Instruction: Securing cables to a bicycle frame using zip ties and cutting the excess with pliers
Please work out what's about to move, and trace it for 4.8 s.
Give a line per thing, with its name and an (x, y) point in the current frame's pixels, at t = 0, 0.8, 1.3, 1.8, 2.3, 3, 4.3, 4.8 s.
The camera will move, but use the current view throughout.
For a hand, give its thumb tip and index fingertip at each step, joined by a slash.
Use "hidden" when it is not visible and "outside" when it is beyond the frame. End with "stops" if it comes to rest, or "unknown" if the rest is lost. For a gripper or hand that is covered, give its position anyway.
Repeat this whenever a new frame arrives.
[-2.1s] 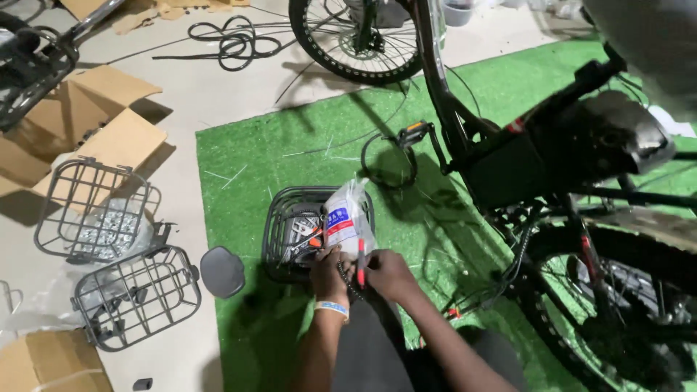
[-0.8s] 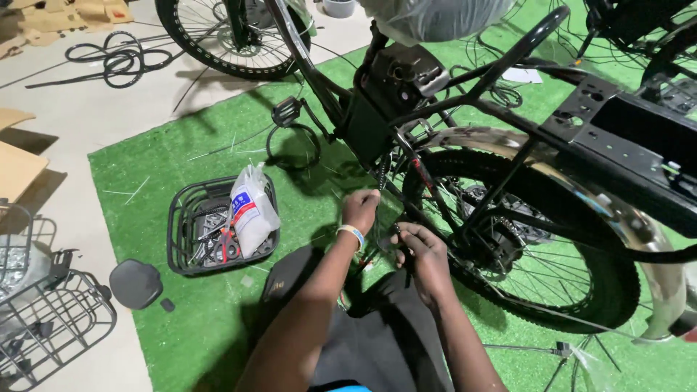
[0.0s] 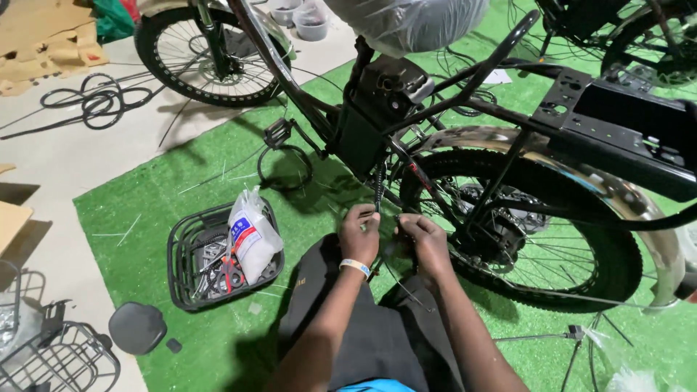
short black spiral wrap piece: (399, 229) (375, 227) (377, 222) (374, 225) (371, 221) (363, 220) (371, 229) (358, 218)
left hand: (376, 216)/(374, 207) (366, 222)/(370, 220) (365, 216)/(367, 215) (368, 220)/(369, 219) (364, 217)/(365, 219) (358, 215)/(363, 218) (366, 221)/(372, 221) (367, 224)/(362, 215)
right hand: (402, 222)/(400, 220) (375, 223)/(375, 232) (377, 222)/(380, 217) (376, 223)/(380, 220) (372, 222)/(374, 218) (363, 218)/(363, 220) (377, 224)/(380, 221) (376, 226)/(370, 224)

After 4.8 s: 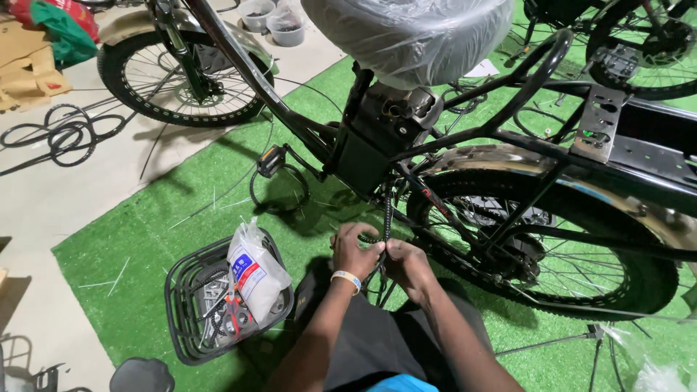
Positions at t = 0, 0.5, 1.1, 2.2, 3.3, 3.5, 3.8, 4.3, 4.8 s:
short black spiral wrap piece: (370, 240) (386, 253) (391, 247) (370, 244) (389, 249) (394, 250) (382, 255) (369, 251) (378, 255)
left hand: (380, 244)/(375, 235) (375, 249)/(383, 250) (385, 243)/(387, 243) (374, 242)/(377, 238) (385, 250)/(378, 242) (388, 250)/(384, 247) (378, 251)/(379, 247) (373, 254)/(377, 249) (379, 255)/(383, 249)
right hand: (391, 246)/(385, 245) (386, 248)/(388, 243) (398, 245)/(403, 241) (386, 241)/(382, 245) (392, 253)/(393, 249) (395, 256)/(400, 251) (384, 255)/(385, 247) stops

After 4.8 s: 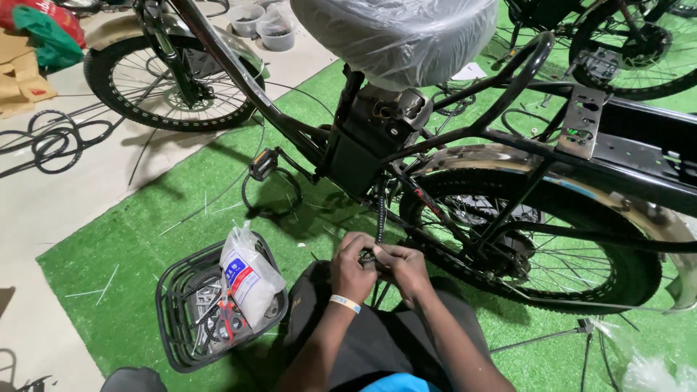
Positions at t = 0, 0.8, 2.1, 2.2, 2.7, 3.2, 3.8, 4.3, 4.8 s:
short black spiral wrap piece: (369, 257) (386, 256) (371, 254) (383, 261) (383, 255) (377, 259) (370, 265) (366, 259) (361, 246)
left hand: (370, 258)/(374, 251) (374, 254)/(378, 251) (381, 259)/(378, 253) (379, 259)/(381, 255) (375, 257)/(375, 251) (373, 252)/(372, 256) (367, 259)/(372, 256) (366, 251)/(363, 253) (371, 250)/(359, 250)
right hand: (371, 250)/(374, 249) (389, 254)/(390, 248) (386, 249)/(389, 252) (385, 245)/(385, 252) (384, 259)/(391, 265) (377, 262)/(384, 249) (378, 260)/(387, 259) (376, 245)/(365, 253) (371, 238)/(364, 249)

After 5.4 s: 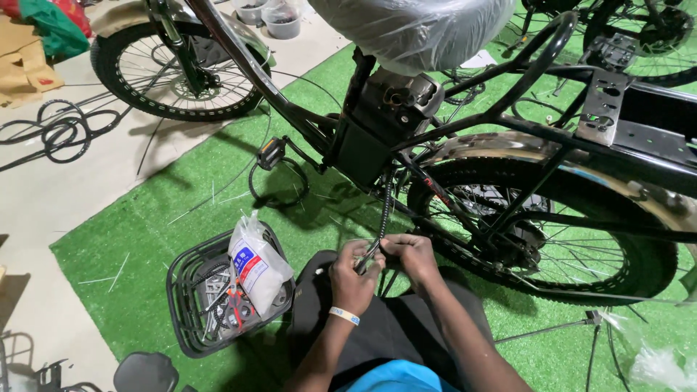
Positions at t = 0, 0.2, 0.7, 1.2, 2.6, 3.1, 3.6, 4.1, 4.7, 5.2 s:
short black spiral wrap piece: (368, 256) (377, 250) (375, 250) (367, 250) (383, 249) (387, 251) (380, 255) (372, 251) (373, 244) (376, 251)
left hand: (379, 265)/(367, 244) (376, 248)/(372, 242) (372, 254)/(372, 252) (376, 256)/(366, 246) (379, 256)/(381, 246) (383, 252)/(384, 249) (373, 254)/(376, 255) (373, 255)/(369, 258) (374, 238)/(367, 250) (375, 263)/(379, 252)
right hand: (385, 244)/(384, 238) (389, 248)/(390, 238) (381, 252)/(382, 242) (376, 227)/(369, 249) (386, 250)/(395, 256) (391, 253)/(394, 249) (382, 260)/(390, 258) (386, 243)/(379, 249) (375, 247)/(375, 248) (380, 248)/(383, 245)

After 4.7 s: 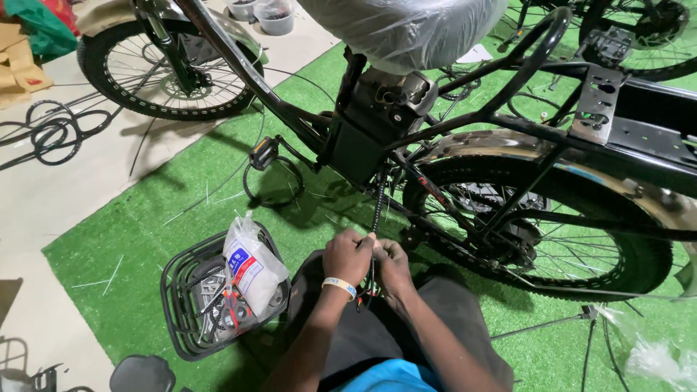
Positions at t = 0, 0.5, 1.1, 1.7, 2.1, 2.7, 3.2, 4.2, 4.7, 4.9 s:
left hand: (373, 237)/(365, 248) (373, 262)/(377, 251) (368, 256)/(366, 247) (368, 260)/(368, 260) (369, 255)/(367, 249) (370, 259)/(376, 250) (369, 257)/(367, 250) (364, 257)/(367, 251) stops
right hand: (374, 245)/(374, 246) (379, 246)/(382, 244) (375, 255)/(380, 250) (371, 240)/(366, 253) (377, 244)/(377, 250) (378, 257)/(379, 250) (376, 261)/(379, 258) (375, 251)/(383, 252) stops

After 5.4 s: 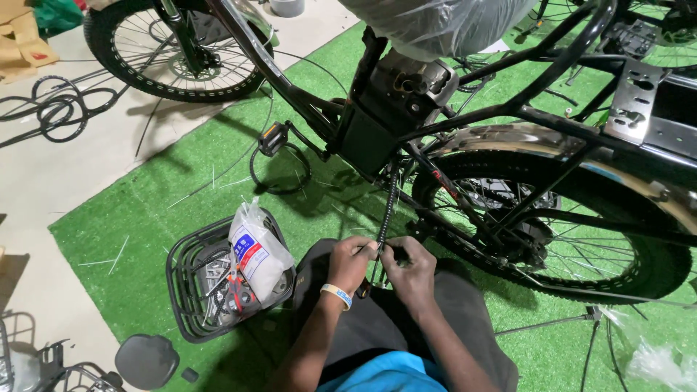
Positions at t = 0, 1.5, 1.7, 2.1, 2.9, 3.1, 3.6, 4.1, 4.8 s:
black spiral-wrapped cable bundle: (386, 221) (385, 224) (386, 225) (390, 225) (428, 223) (427, 224) (409, 213) (391, 199) (417, 197)
left hand: (373, 246)/(376, 246) (374, 243)/(370, 254) (376, 245)/(375, 256) (380, 250)/(385, 255) (397, 232)/(404, 220) (425, 211)/(426, 217) (416, 225)/(404, 204) (395, 185)/(401, 184) (430, 205)/(426, 193)
right hand: (391, 246)/(387, 241) (380, 252)/(381, 250) (386, 247)/(382, 247) (387, 240)/(377, 247) (435, 242)/(431, 233) (425, 254)/(433, 235) (449, 193)/(453, 189) (431, 192)/(432, 179) (454, 233)/(468, 219)

